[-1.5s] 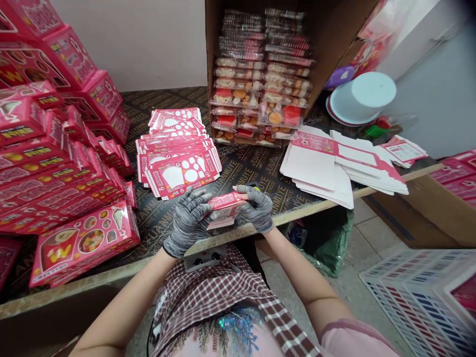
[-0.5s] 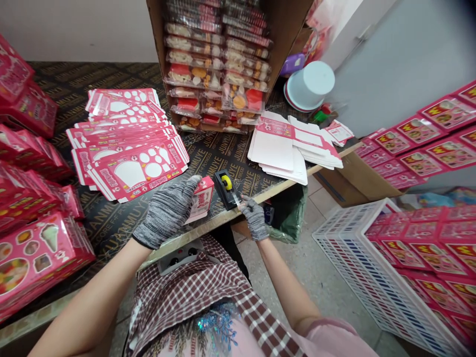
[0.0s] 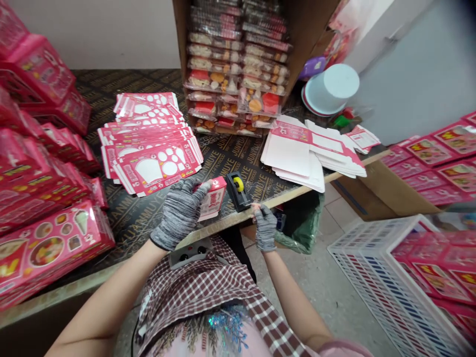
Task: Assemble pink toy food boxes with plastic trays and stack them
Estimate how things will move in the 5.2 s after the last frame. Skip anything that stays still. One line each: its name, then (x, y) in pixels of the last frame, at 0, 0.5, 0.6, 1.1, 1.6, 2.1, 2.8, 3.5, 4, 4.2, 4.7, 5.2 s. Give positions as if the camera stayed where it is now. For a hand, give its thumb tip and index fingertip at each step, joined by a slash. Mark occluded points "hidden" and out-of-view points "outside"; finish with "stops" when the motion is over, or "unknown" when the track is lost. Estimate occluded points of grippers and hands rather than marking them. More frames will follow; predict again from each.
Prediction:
pink toy food box: (212, 199) (209, 198) (210, 197) (202, 193) (203, 199) (194, 204) (195, 210) (211, 209) (212, 207) stops
left hand: (200, 192)/(207, 181) (204, 205)/(210, 194) (205, 205)/(212, 194) (184, 186)/(171, 168) (175, 197)/(181, 191) (178, 189)/(180, 179) (186, 196)/(180, 196) (204, 203)/(212, 191) (203, 205)/(212, 193) (203, 204)/(212, 193) (198, 209)/(208, 192) (207, 211)/(211, 199)
right hand: (254, 205)/(250, 206) (219, 199)/(208, 206) (219, 198)/(211, 208) (208, 223)/(188, 237) (220, 166)/(219, 168) (215, 174)/(206, 167) (210, 183)/(209, 182) (253, 194)/(253, 192) (250, 197)/(250, 197) (248, 207)/(249, 207) (245, 210)/(236, 205) (222, 205)/(209, 214)

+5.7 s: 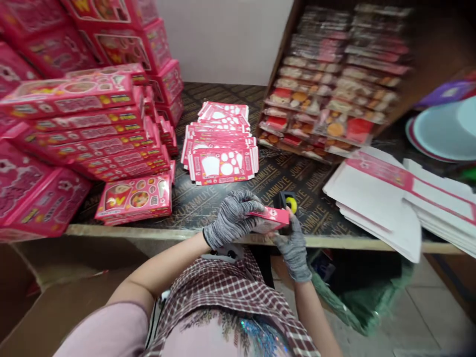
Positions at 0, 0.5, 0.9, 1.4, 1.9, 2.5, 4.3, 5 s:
pink toy food box: (269, 219) (197, 199) (134, 196) stops
pink toy food box: (220, 165) (220, 165) (220, 165) (221, 162) (223, 163) (228, 172) (228, 193) (233, 207)
clear plastic tray of toy food: hidden hidden hidden hidden hidden hidden (328, 161) (273, 261)
left hand: (263, 215)/(263, 210) (166, 202)/(151, 180) (121, 177)/(104, 156) (223, 171)/(221, 150) (221, 170)/(221, 153) (231, 166)/(229, 156) (242, 205)/(239, 174) (237, 227)/(257, 215)
right hand: (269, 230)/(280, 214) (229, 219)/(230, 204) (246, 219)/(250, 206) (276, 205)/(279, 198) (279, 206)/(281, 199) (270, 203)/(276, 194) (363, 158)/(380, 142) (265, 250)/(258, 233)

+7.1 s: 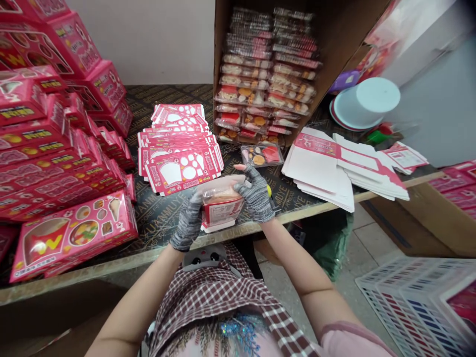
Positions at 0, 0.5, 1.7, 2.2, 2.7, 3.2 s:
pink toy food box: (222, 205) (223, 207) (228, 208) (232, 209) stops
left hand: (206, 200)/(212, 194) (219, 199)/(217, 188) (210, 210)/(215, 205) (215, 205)/(232, 189) (216, 209)/(232, 201) (221, 203)/(234, 195)
right hand: (231, 183)/(233, 169) (240, 188)/(237, 180) (242, 202)/(239, 196) (269, 201)/(272, 186) (274, 205)/(275, 207) (278, 215)/(278, 219)

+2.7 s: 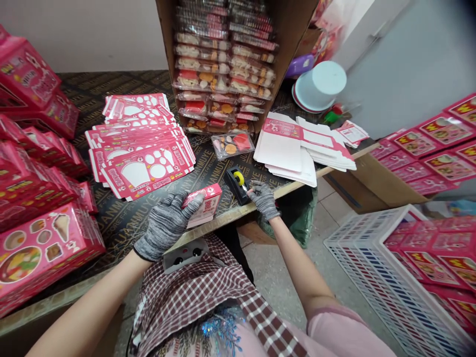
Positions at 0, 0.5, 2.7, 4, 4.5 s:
pink toy food box: (202, 205) (203, 202) (196, 197) (197, 205) (200, 203)
left hand: (184, 206)/(200, 195) (188, 199)/(200, 189) (175, 186)/(183, 178) (186, 197)/(183, 196) (188, 201)/(191, 198)
right hand: (246, 191)/(247, 193) (251, 201)/(252, 204) (217, 167)/(203, 158) (209, 182)/(212, 185) (213, 192)/(208, 188)

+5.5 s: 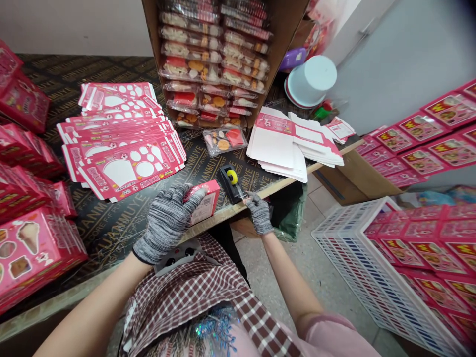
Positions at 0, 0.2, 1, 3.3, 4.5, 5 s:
pink toy food box: (202, 201) (202, 202) (206, 198) outside stops
pink toy food box: (129, 168) (129, 168) (129, 168) (145, 177) (153, 207) (134, 194)
left hand: (191, 204)/(204, 190) (192, 204)/(204, 190) (199, 207)/(202, 194) (156, 185)/(138, 162) (178, 212)/(168, 179) (166, 193)/(150, 165)
right hand: (245, 198)/(245, 197) (245, 198)/(247, 203) (213, 198)/(202, 209) (183, 214)/(182, 198) (187, 169)/(187, 156) (219, 149)/(209, 141)

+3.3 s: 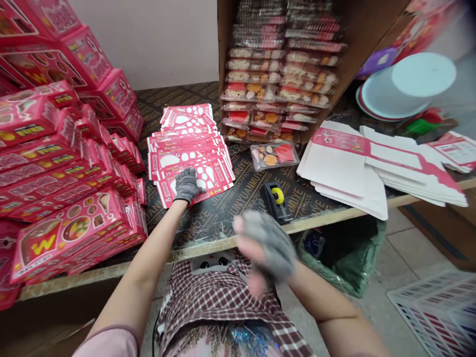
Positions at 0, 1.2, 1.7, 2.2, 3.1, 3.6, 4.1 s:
pink toy food box: (195, 182) (199, 209) (185, 194) (178, 199) (177, 207) (209, 227) (204, 220)
clear plastic tray of toy food: (274, 155) (274, 155) (271, 153) (238, 175) (244, 196) (263, 270) (239, 228)
left hand: (203, 190)/(191, 169) (217, 219)/(214, 187) (209, 199)/(200, 172) (203, 205)/(191, 175) (204, 218)/(191, 183) (217, 239)/(236, 227) (225, 236)/(235, 206)
right hand: (227, 225)/(227, 209) (232, 181)/(233, 168) (265, 163)/(255, 155) (249, 166)/(252, 164) (242, 193)/(239, 177) (246, 242)/(246, 238) (248, 217)/(246, 189)

